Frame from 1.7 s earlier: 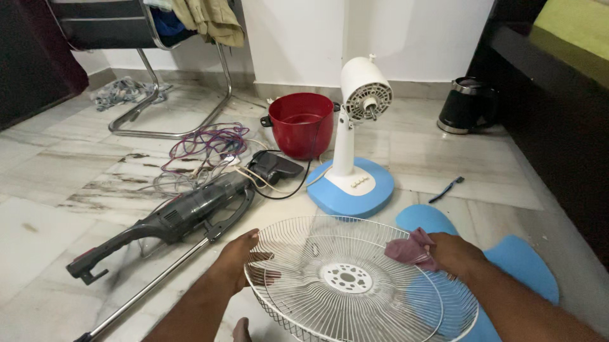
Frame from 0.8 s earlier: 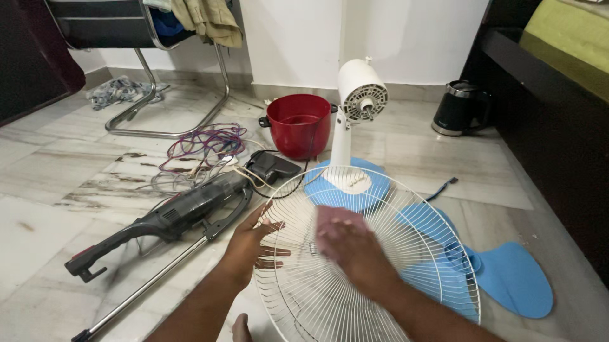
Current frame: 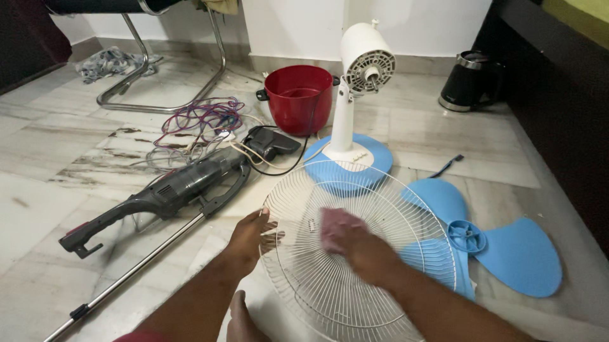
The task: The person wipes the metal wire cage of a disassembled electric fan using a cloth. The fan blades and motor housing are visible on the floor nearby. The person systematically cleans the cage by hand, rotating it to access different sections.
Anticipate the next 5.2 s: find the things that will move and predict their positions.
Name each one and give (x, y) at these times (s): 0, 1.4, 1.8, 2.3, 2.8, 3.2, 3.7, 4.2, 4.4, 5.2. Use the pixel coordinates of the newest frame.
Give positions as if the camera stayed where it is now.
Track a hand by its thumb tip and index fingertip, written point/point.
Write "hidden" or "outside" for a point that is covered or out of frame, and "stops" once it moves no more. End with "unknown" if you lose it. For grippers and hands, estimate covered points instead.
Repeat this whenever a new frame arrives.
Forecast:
pink cloth: (340, 229) (304, 275) (359, 241) (354, 236) (368, 238) (324, 264) (354, 243) (316, 259) (360, 238) (374, 276)
left hand: (269, 219)/(269, 208) (266, 248)/(266, 239) (274, 240)/(259, 225) (264, 253)/(268, 248) (262, 258)/(265, 247) (268, 245)/(256, 221) (315, 304)/(329, 263) (298, 299)/(307, 255) (291, 295)/(300, 250) (286, 288)/(298, 244)
right hand: (348, 255)/(333, 243) (316, 288)/(312, 268) (371, 215)/(368, 219) (351, 251)/(351, 244) (354, 252)/(345, 243) (314, 294)/(311, 293) (354, 263)/(360, 255) (326, 277)/(322, 257) (360, 266)/(356, 257) (369, 257)/(370, 271)

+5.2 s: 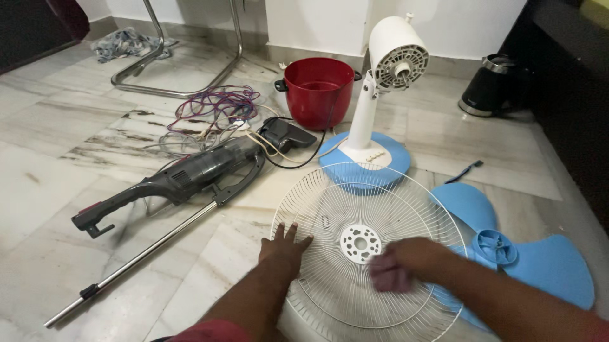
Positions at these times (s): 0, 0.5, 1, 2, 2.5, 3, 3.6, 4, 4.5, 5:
pink cloth: (388, 273) (350, 274) (401, 262) (353, 314) (422, 291) (417, 306) (411, 303) (420, 277) (432, 283) (385, 316)
left hand: (298, 278)/(312, 236) (338, 297)/(345, 250) (336, 290)/(347, 247) (333, 280)/(345, 244) (332, 280)/(346, 243) (333, 279)/(346, 244) (355, 322)/(364, 261) (344, 317)/(364, 260) (332, 311)/(360, 257) (348, 294)/(351, 245)
right hand: (384, 254)/(384, 268) (362, 290)/(351, 258) (409, 281)/(410, 276) (371, 320)/(371, 318) (412, 293)/(412, 290) (398, 297)/(396, 296) (411, 302)/(412, 296) (422, 290)/(419, 286) (433, 290)/(433, 283) (401, 322)/(388, 312)

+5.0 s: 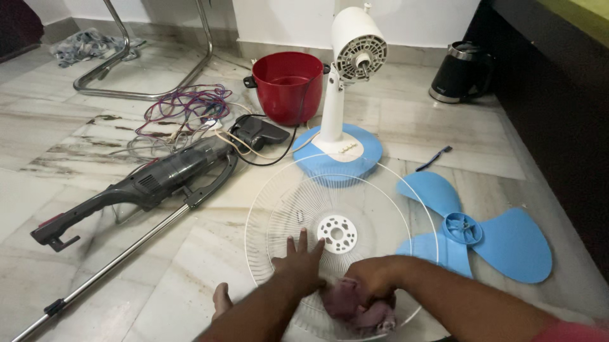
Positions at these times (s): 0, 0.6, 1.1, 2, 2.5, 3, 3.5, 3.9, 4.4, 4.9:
white wire fan cage: (340, 239) (331, 239) (328, 238) (329, 237) (329, 238) (328, 237) (328, 235) (324, 232) (323, 230) (320, 227)
pink cloth: (356, 305) (359, 287) (386, 202) (342, 234) (318, 262) (300, 291) (359, 239) (318, 274) (328, 260) (366, 256)
left hand: (320, 287)/(322, 238) (306, 293)/(310, 233) (301, 289)/(308, 232) (301, 276)/(309, 236) (301, 269)/(306, 236) (301, 271)/(303, 234) (288, 256)/(305, 230) (283, 262)/(302, 230) (302, 261)/(299, 227) (304, 273)/(301, 229)
right hand: (370, 309)/(358, 302) (368, 297)/(357, 286) (381, 223)/(374, 219) (345, 251)/(339, 245) (330, 280)/(317, 261) (302, 297)/(289, 282) (350, 265)/(346, 250) (332, 300)/(321, 292) (326, 276)/(318, 265) (365, 273)/(370, 266)

